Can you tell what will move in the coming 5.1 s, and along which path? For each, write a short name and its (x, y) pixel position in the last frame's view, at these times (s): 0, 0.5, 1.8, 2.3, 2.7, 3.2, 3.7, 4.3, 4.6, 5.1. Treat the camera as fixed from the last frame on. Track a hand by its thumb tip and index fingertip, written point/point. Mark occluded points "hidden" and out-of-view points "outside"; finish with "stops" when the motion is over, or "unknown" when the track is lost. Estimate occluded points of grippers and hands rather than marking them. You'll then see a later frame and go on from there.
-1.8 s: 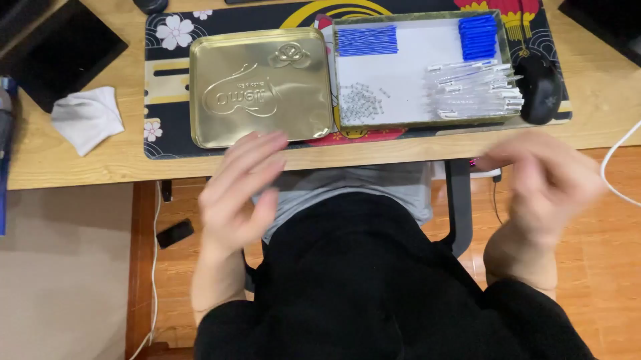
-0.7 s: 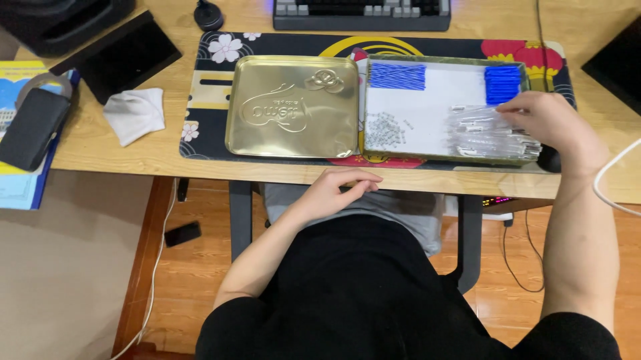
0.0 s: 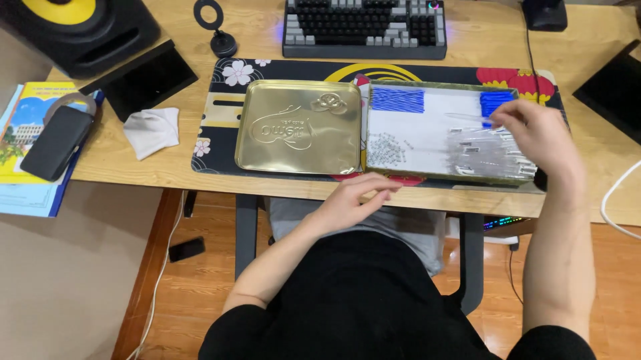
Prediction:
clear pen barrel with white clip: (475, 119) (389, 140) (363, 145) (375, 169) stops
small metal spring: hidden hidden (408, 132) (408, 161) (400, 160) (405, 161) (408, 159) (406, 162) (402, 163) (402, 164)
left hand: (387, 194)/(401, 186) (372, 162)/(379, 142) (355, 156)/(361, 146) (379, 174)/(384, 165) (369, 166)/(377, 157) (368, 166)/(375, 161) (369, 167)/(376, 161) (371, 169)/(378, 162) stops
right hand: (499, 116)/(492, 122) (414, 132)/(395, 129) (416, 138)/(408, 129) (413, 160)/(413, 158) (404, 163)/(403, 159) (409, 165)/(405, 160) (414, 160)/(410, 160) (411, 164)/(408, 161) (408, 167)/(404, 162) (403, 166)/(406, 157)

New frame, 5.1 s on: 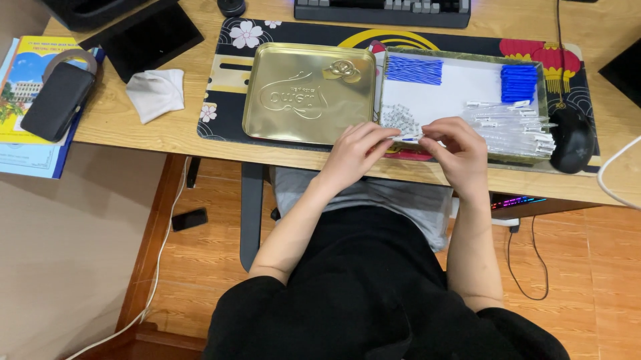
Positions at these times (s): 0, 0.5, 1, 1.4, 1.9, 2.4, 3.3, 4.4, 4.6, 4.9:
clear pen barrel with white clip: (392, 138) (393, 130) (386, 124) (382, 121) (356, 107) (371, 131) (384, 139) stops
thin blue ink refill: hidden hidden hidden hidden (428, 72) (416, 124) (443, 125) stops
left hand: (391, 143)/(399, 134) (387, 138)/(396, 125) (379, 133)/(387, 120) (376, 130)/(384, 118) (362, 118)/(357, 109) (379, 135)/(381, 129) (390, 144)/(391, 134) (391, 144)/(392, 137) stops
right hand: (420, 138)/(424, 129) (422, 92)/(422, 86) (421, 65)/(424, 66) (428, 65)/(427, 65) (425, 76)/(417, 80) (424, 126)/(422, 119) (439, 128)/(431, 126) (445, 125)/(441, 122) (448, 122)/(474, 103) (457, 121)/(476, 111)

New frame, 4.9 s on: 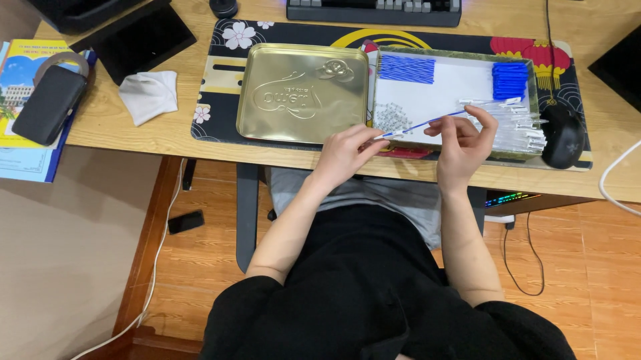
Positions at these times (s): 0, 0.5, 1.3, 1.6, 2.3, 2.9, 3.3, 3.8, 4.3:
clear pen barrel with white clip: (379, 138) (375, 136) (365, 133) (367, 134) (370, 132) (370, 130) (367, 132) (370, 137) (373, 139)
thin blue ink refill: (433, 121) (393, 132) (363, 134) (365, 136) (368, 134) (366, 132) (364, 133) (368, 140) (371, 142)
blue pen plunger: hidden hidden hidden hidden hidden (511, 65) (479, 86) (422, 121) (403, 131)
left hand: (385, 144)/(385, 137) (380, 141)/(381, 134) (377, 135)/(376, 127) (379, 137)/(378, 128) (383, 137)/(379, 127) (378, 134)/(377, 126) (377, 134)/(376, 126) (390, 143)/(391, 129) (391, 141)/(389, 136)
right hand: (448, 118)/(467, 107) (417, 128)/(415, 124) (467, 87)/(461, 87) (502, 71)/(487, 67) (515, 69)/(495, 68) (505, 65)/(502, 63) (517, 58)/(504, 60) (434, 111)/(435, 105) (406, 130)/(409, 119)

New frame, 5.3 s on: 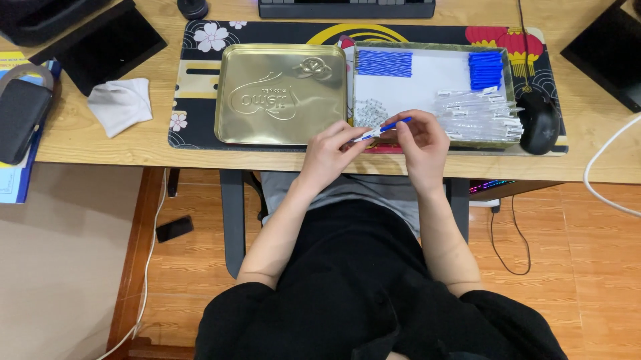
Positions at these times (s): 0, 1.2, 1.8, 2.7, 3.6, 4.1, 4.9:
clear pen barrel with white clip: (361, 138) (351, 138) (356, 128) (351, 129) (330, 113) (335, 112) (259, 76)
blue pen plunger: (396, 124) (370, 130) (377, 117) (369, 119) (343, 99) (350, 98) (263, 63)
left hand: (367, 141)/(371, 130) (358, 137)/(366, 128) (356, 135)/(362, 118) (357, 134)/(361, 117) (332, 121)/(336, 105) (334, 120)/(340, 106) (263, 80)/(254, 76)
right hand: (399, 122)/(398, 114) (373, 134)/(370, 127) (385, 128)/(375, 113) (382, 133)/(371, 121) (561, 107)/(560, 95) (560, 109)/(567, 99) (523, 114)/(557, 95)

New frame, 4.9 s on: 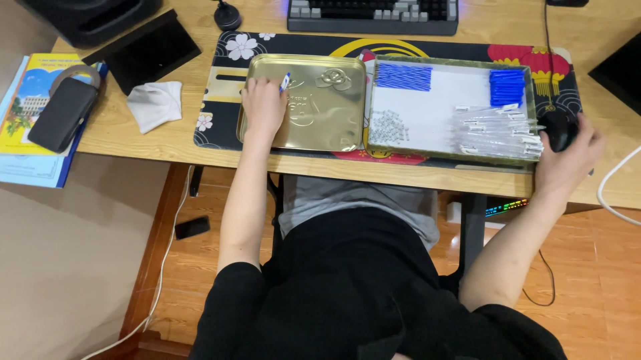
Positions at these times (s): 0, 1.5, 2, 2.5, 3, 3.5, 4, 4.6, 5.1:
clear pen barrel with white clip: (283, 85) (257, 77) (255, 76) (253, 84) (249, 94) stops
black computer mouse: (558, 132) (552, 147) stops
clear pen barrel with white clip: hidden hidden (490, 127) (482, 105) (381, 128) (327, 130) (341, 144) (341, 143) (357, 149)
small metal spring: hidden hidden hidden hidden hidden hidden hidden (404, 115) (379, 147)
left hand: (286, 90)/(279, 86) (259, 78)/(251, 72) (254, 74)/(241, 62) (280, 70)/(270, 46) (392, 136)/(398, 117) (328, 130)/(344, 121) (353, 149)/(360, 132) (351, 149)/(361, 132) (372, 151)/(378, 141)
right hand: (545, 134)/(581, 116) (486, 130)/(486, 111) (489, 126)/(487, 126) (486, 108)/(487, 104) (388, 133)/(391, 127) (404, 120)/(402, 117) (404, 122)/(400, 116) (415, 115)/(404, 110) (385, 160)/(379, 147)

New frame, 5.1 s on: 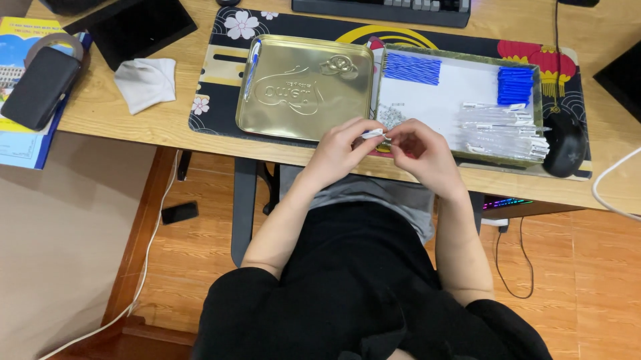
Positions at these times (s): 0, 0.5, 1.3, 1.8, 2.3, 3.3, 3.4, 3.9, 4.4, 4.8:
clear pen barrel with white clip: (365, 136) (368, 142) (371, 143) (375, 142) (376, 143) (376, 140) (375, 140) (375, 141) (377, 137) (377, 132)
small metal spring: (387, 135) (389, 145) (391, 140) (395, 137) (397, 135) (400, 134) (397, 134) (397, 135) hidden hidden
right hand: (391, 149)/(387, 135) (392, 153)/(391, 147) (392, 144)/(392, 138) (398, 142)/(395, 135) (402, 138)/(398, 133) (403, 138)/(401, 132) (401, 139)/(398, 134) (399, 138)/(399, 134) (395, 132)/(393, 136) (398, 131)/(389, 130)

